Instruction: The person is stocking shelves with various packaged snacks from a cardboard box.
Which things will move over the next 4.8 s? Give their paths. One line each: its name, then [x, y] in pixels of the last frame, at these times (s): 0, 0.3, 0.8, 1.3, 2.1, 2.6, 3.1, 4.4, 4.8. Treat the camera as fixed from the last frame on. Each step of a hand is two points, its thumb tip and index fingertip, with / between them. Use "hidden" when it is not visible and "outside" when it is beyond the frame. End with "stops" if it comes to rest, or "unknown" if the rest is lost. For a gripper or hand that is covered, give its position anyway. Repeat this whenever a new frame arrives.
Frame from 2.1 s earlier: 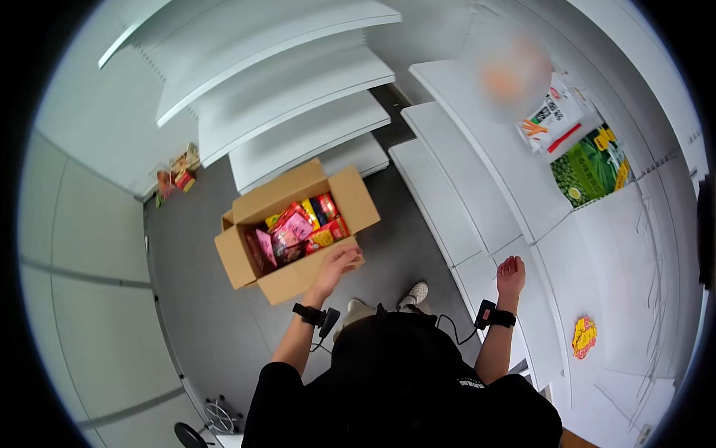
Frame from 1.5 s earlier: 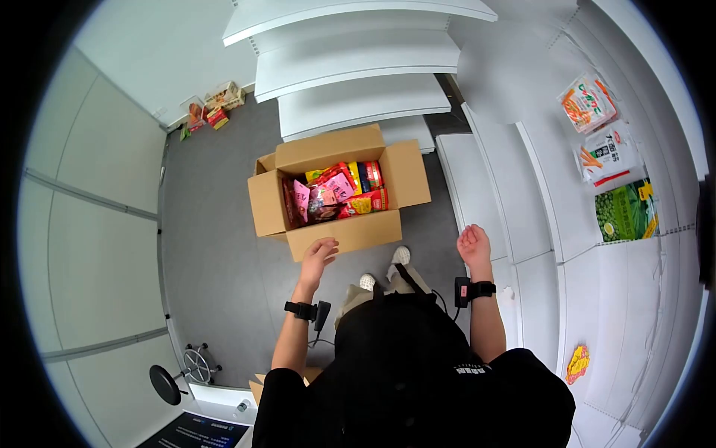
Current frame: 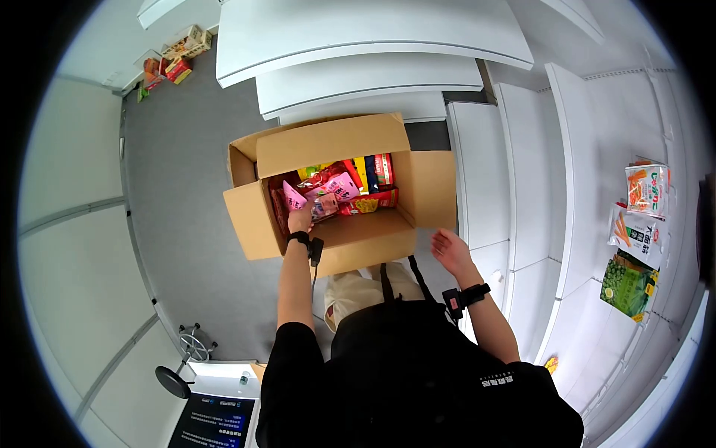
pink candy pouch: [294, 198] [287, 200] [311, 214] [349, 245] [444, 283] [506, 345] [514, 372] [569, 346] [597, 351]
left hand: [312, 201]/[309, 215] [295, 201]/[297, 211] [299, 207]/[307, 219] [333, 240]/[340, 257] [461, 321]/[460, 331] [492, 364]/[487, 362] [500, 384]/[501, 380] [560, 343]/[559, 338] [581, 353]/[589, 340]
right hand: [444, 230]/[439, 232] [439, 238]/[435, 239] [417, 249]/[412, 250] [378, 272]/[386, 250] [444, 317]/[454, 308] [496, 365]/[498, 356] [505, 394]/[507, 386] [564, 361]/[565, 356] [590, 363]/[592, 358]

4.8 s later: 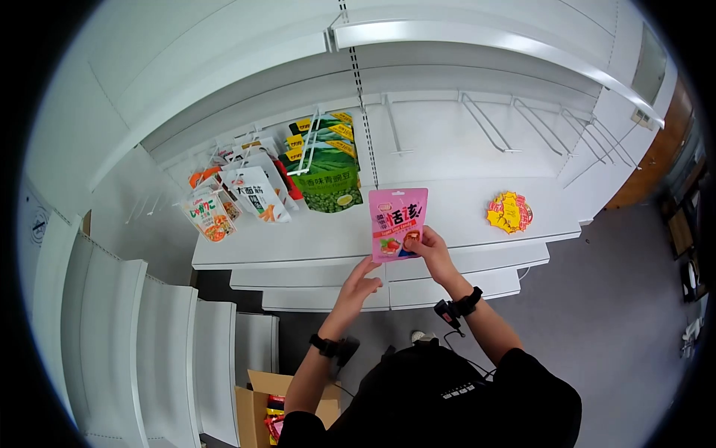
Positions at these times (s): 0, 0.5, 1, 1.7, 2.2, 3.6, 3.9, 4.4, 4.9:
pink candy pouch: [397, 224] [403, 184] [400, 177] [392, 147] [389, 134] stops
left hand: [377, 281]/[371, 256] [387, 250]/[379, 222] [384, 243]/[377, 225] [372, 249]/[367, 235] [370, 253]/[363, 239] [367, 301]/[368, 294] [351, 328]/[354, 322] [333, 407]/[336, 399] outside
right hand: [409, 241]/[407, 232] [417, 202]/[413, 194] [414, 192]/[411, 185] [402, 159]/[402, 156] [398, 145]/[397, 143] [430, 218]/[424, 219] [425, 237]/[421, 238] [416, 277]/[413, 277] [364, 360]/[364, 360]

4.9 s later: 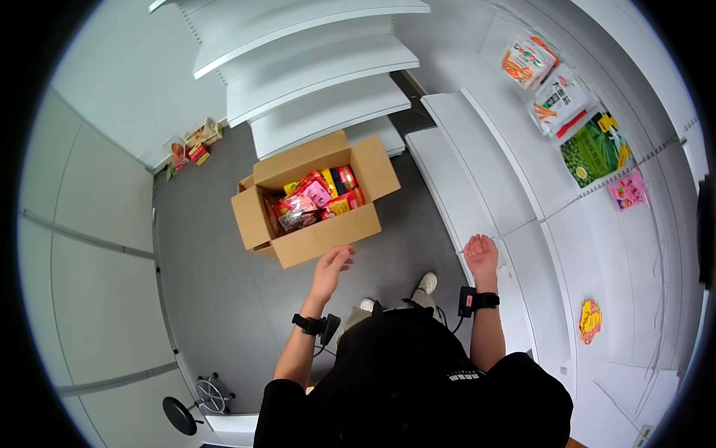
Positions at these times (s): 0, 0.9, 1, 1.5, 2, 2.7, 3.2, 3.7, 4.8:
clear snack packet with pink header: [295, 208] [295, 208] [295, 208] [295, 208] [298, 208] [302, 210] [301, 203] [304, 177] [393, 254]
left hand: [345, 252]/[353, 251] [276, 232]/[283, 232] [276, 224]/[282, 225] [293, 217]/[297, 223] [304, 215]/[303, 219] [297, 215]/[296, 216] [294, 210]/[293, 213] [290, 182]/[292, 184] [371, 247]/[375, 246]
right hand: [485, 236]/[482, 236] [376, 200]/[373, 202] [370, 197]/[366, 200] [359, 202]/[356, 206] [376, 215]/[373, 219] [366, 225]/[363, 229] [363, 227]/[359, 231] [355, 214]/[351, 216] [416, 264]/[416, 260]

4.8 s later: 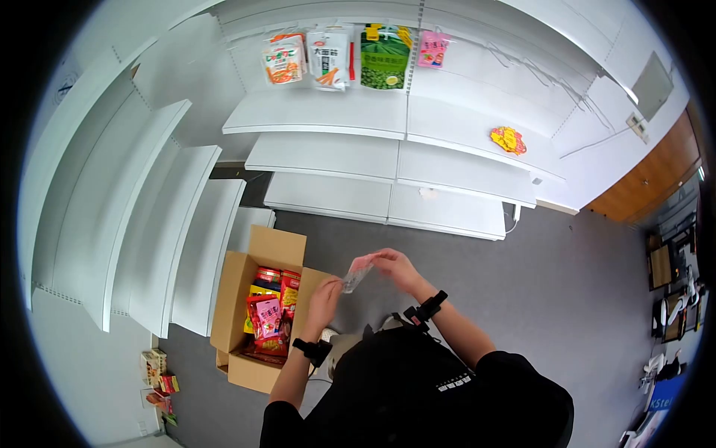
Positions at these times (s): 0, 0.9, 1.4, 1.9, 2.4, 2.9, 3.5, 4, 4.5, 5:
clear snack packet with pink header: [357, 273] [445, 203] [435, 138] [439, 102] [442, 77] [444, 69] [440, 70] [436, 65] [434, 56] [430, 56]
left hand: [340, 287]/[342, 284] [419, 213]/[418, 210] [399, 155]/[396, 148] [403, 123]/[401, 117] [415, 99]/[413, 94] [420, 96]/[417, 91] [415, 97]/[411, 92] [412, 95]/[410, 92] [410, 94]/[406, 91] [409, 99]/[404, 96]
right hand: [376, 259]/[373, 257] [457, 191]/[454, 190] [447, 125]/[444, 126] [451, 89]/[449, 90] [454, 62]/[452, 63] [454, 53]/[453, 55] [450, 53]/[450, 53] [447, 51]/[447, 52] [445, 42]/[444, 44] [443, 42]/[442, 44]

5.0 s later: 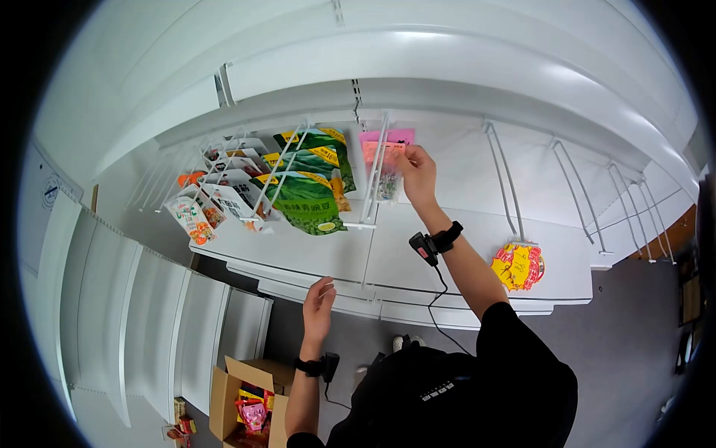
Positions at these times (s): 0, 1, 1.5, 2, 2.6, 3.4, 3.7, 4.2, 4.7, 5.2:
brown and pale pink snack bag: hidden hidden hidden hidden [273, 423] [273, 423] [273, 423] [273, 423] [271, 420] [247, 431]
left hand: [333, 292]/[330, 280] [301, 374]/[300, 366] [286, 437]/[288, 431] outside outside [247, 446]/[252, 445] [255, 440]/[261, 439] [272, 431]/[274, 427] [275, 426]/[274, 422] [246, 439]/[250, 434]
right hand: [397, 152]/[397, 153] [415, 260]/[416, 257] [380, 338]/[381, 335] [322, 380]/[323, 379] [284, 396]/[286, 396] [269, 396]/[271, 397] [269, 400]/[271, 402] [273, 411]/[276, 413] [276, 418]/[279, 419] [259, 418]/[260, 419]

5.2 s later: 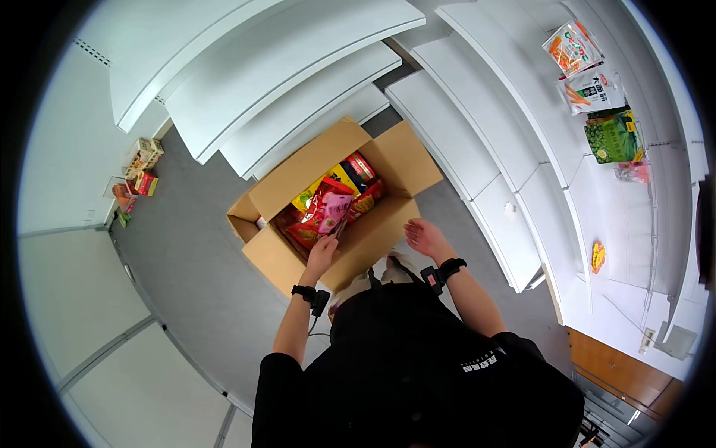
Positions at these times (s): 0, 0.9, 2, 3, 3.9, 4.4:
brown and pale pink snack bag: [337, 230] [370, 207] [452, 193] [564, 253] [591, 230] [600, 218]
left hand: [336, 241]/[335, 236] [331, 216]/[350, 216] [419, 210]/[423, 196] [546, 273]/[545, 266] [577, 238]/[575, 235] [587, 222]/[585, 221]
right hand: [414, 220]/[410, 223] [387, 223]/[377, 196] [456, 224]/[450, 210] [560, 279]/[558, 268] [586, 249]/[585, 241] [596, 235]/[595, 228]

